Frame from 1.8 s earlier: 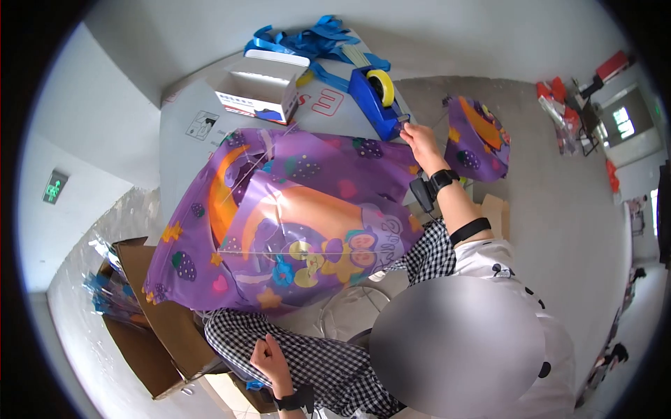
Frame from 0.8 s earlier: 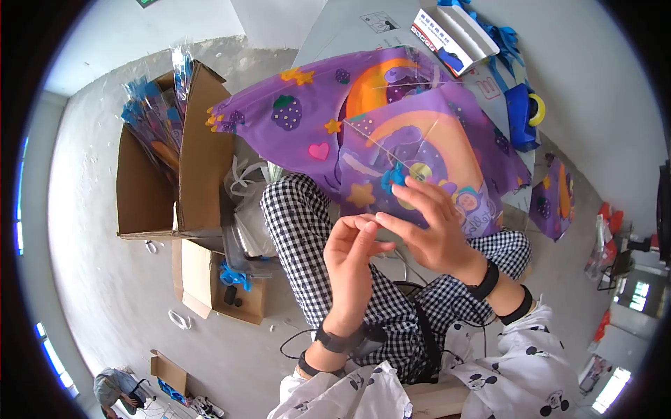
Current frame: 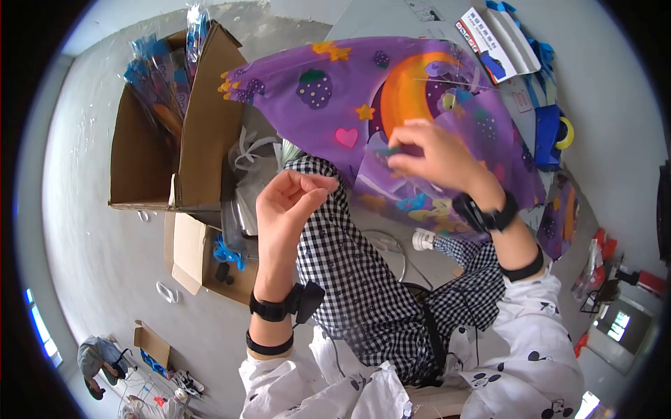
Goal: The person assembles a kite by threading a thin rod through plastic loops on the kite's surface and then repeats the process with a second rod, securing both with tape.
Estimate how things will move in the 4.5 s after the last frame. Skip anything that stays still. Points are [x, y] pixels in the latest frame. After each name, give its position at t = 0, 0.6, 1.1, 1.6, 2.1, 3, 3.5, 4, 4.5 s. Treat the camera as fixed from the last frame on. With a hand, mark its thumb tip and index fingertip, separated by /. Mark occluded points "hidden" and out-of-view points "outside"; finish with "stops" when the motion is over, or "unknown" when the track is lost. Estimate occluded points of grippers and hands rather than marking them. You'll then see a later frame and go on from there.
purple cartoon kite sheet: [440, 178] [421, 249] [412, 264] [410, 263] [415, 248] [448, 208] [452, 207] [456, 206] [456, 203]
piece of clear tape: [331, 184] [374, 311] [381, 325] [380, 325] [375, 313] [367, 288] [366, 280] hidden hidden
left hand: [322, 193]/[316, 195] [358, 318]/[358, 311] [362, 335]/[362, 333] [359, 336]/[358, 334] [364, 330]/[363, 325] [348, 284]/[360, 286] [362, 276]/[365, 267] [363, 279]/[366, 272] [366, 261]/[363, 255]
right hand: [397, 164]/[401, 153] [418, 320]/[425, 318] [416, 330]/[418, 326] [416, 324]/[412, 320] [410, 307]/[404, 299] [398, 279]/[404, 271] [401, 267]/[412, 267] [399, 268]/[406, 263] [406, 252]/[408, 244]

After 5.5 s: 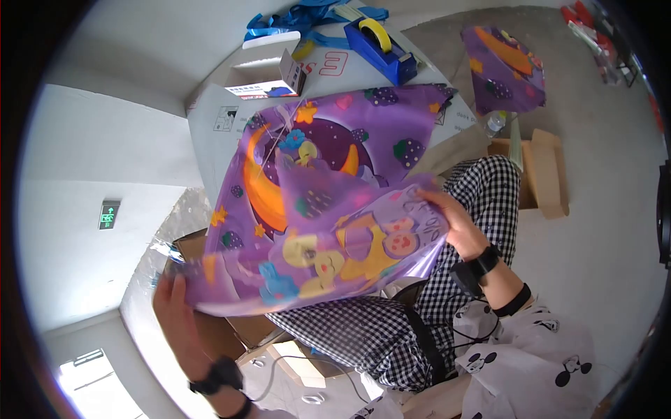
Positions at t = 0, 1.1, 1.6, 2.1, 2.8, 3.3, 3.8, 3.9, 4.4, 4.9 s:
purple cartoon kite sheet: [325, 241] [359, 178] [355, 193] [331, 187] [331, 179] [331, 178] [337, 163] [334, 163] [337, 162] [330, 170]
left hand: [175, 278]/[174, 264] [350, 229]/[379, 230] [324, 247]/[317, 241] [248, 260]/[245, 258] [336, 182]/[309, 161] [342, 175]/[320, 150] [339, 145]/[319, 123] [338, 147]/[318, 126] [336, 149]/[319, 127] [354, 156]/[339, 131]
right hand: [423, 189]/[413, 189] [436, 217]/[426, 209] [447, 221]/[447, 213] [410, 229]/[413, 233] [424, 205]/[424, 211] [427, 194]/[432, 190] [438, 117]/[452, 89] [437, 125]/[451, 96] [419, 100]/[409, 82] [390, 176]/[377, 148]

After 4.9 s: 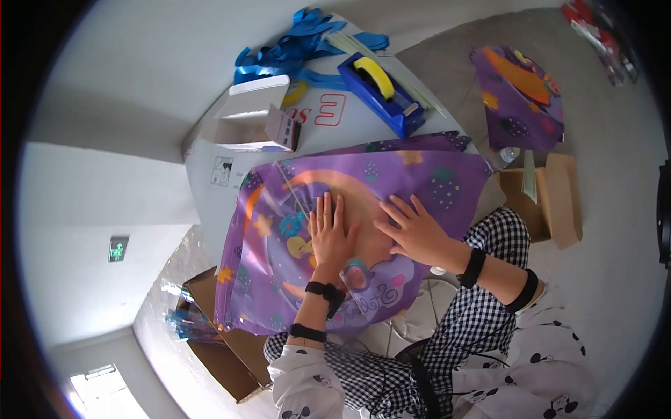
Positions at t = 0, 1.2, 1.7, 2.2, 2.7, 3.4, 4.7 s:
thin white rod: hidden hidden hidden [447, 113] [394, 248] [352, 236] [377, 198]
thin white rod: hidden hidden hidden [281, 295] [343, 266] [336, 285] [387, 196]
left hand: [356, 223]/[339, 197] [305, 121]/[302, 120] unknown
right hand: [393, 248]/[380, 220] [397, 231]/[393, 225] [410, 184]/[408, 180] [467, 133]/[469, 134] [478, 327]/[477, 323] [350, 255]/[339, 259] [382, 202]/[375, 217]

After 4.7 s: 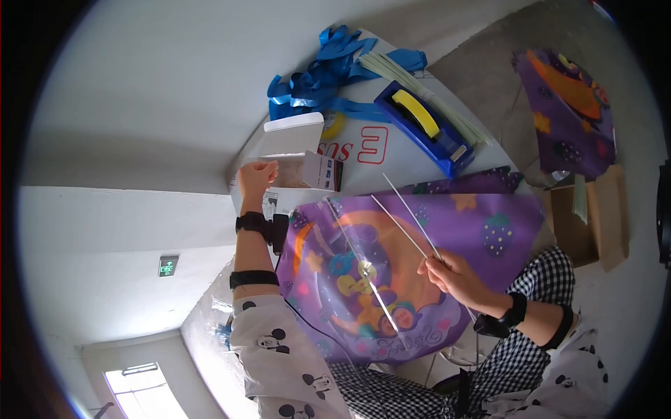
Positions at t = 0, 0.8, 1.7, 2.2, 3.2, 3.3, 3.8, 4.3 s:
thin white rod: [425, 255] outside outside outside outside stops
thin white rod: [435, 251] outside outside outside outside outside outside outside
left hand: [275, 163]/[274, 170] outside outside outside outside outside outside outside
right hand: [429, 260]/[422, 274] outside outside outside outside outside outside outside

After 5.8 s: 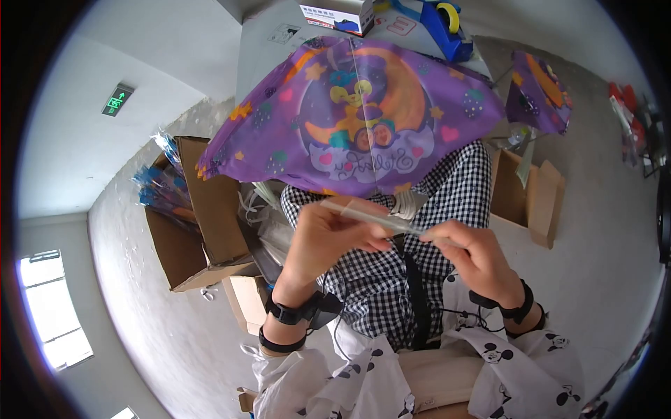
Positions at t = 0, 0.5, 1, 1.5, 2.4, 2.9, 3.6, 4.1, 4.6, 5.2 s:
thin white rod: [409, 228] [406, 236] [408, 238] [409, 241] [416, 240] [412, 237] [449, 255] [514, 72] [447, 78] [457, 77]
thin white rod: [404, 230] [409, 255] [410, 253] [411, 254] [419, 253] [413, 265] [437, 283] [364, 98] [370, 79] [370, 79]
small clear plastic connector: hidden [326, 214] [333, 218] [329, 218] [340, 219] [332, 210] [409, 228] [499, 35] hidden hidden
left hand: [376, 226]/[379, 213] [314, 219]/[319, 206] [333, 225]/[327, 212] [323, 219]/[326, 202] [329, 223]/[337, 206] [332, 216]/[309, 172] [425, 261]/[430, 257] [283, 56]/[296, 62] [358, 64]/[352, 46] [408, 57]/[399, 51]
right hand: [437, 245]/[431, 233] [442, 257]/[440, 255] [442, 258]/[439, 253] [440, 258]/[439, 254] [452, 255]/[450, 243] [445, 258]/[443, 249] [462, 278]/[453, 273] [516, 87]/[500, 93] [442, 79]/[439, 70] [455, 77]/[455, 75]

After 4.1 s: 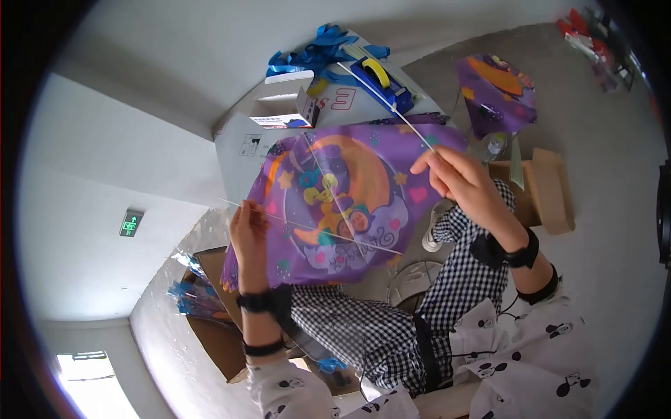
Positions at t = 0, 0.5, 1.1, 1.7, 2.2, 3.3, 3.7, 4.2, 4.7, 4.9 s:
thin white rod: [425, 141] [396, 140] [405, 134] [419, 137] [419, 127] [379, 129] [367, 160] [367, 157] [370, 164] [377, 142]
thin white rod: [309, 227] [325, 181] stops
left hand: [242, 202]/[254, 202] [315, 162]/[303, 147] [353, 138]/[345, 133] [369, 131]/[368, 132] [366, 132]/[368, 136] [336, 127]/[333, 129] [315, 92]/[312, 91] [324, 99]/[326, 96] [345, 112]/[345, 104] [360, 134]/[368, 122]
right hand: [429, 161]/[420, 170] [392, 143]/[386, 135] [402, 136]/[401, 133] [383, 138]/[386, 131] [384, 137]/[387, 129] [383, 141]/[387, 139] [360, 178]/[353, 172] [359, 179]/[356, 177] [362, 174]/[363, 180] [378, 147]/[376, 153]

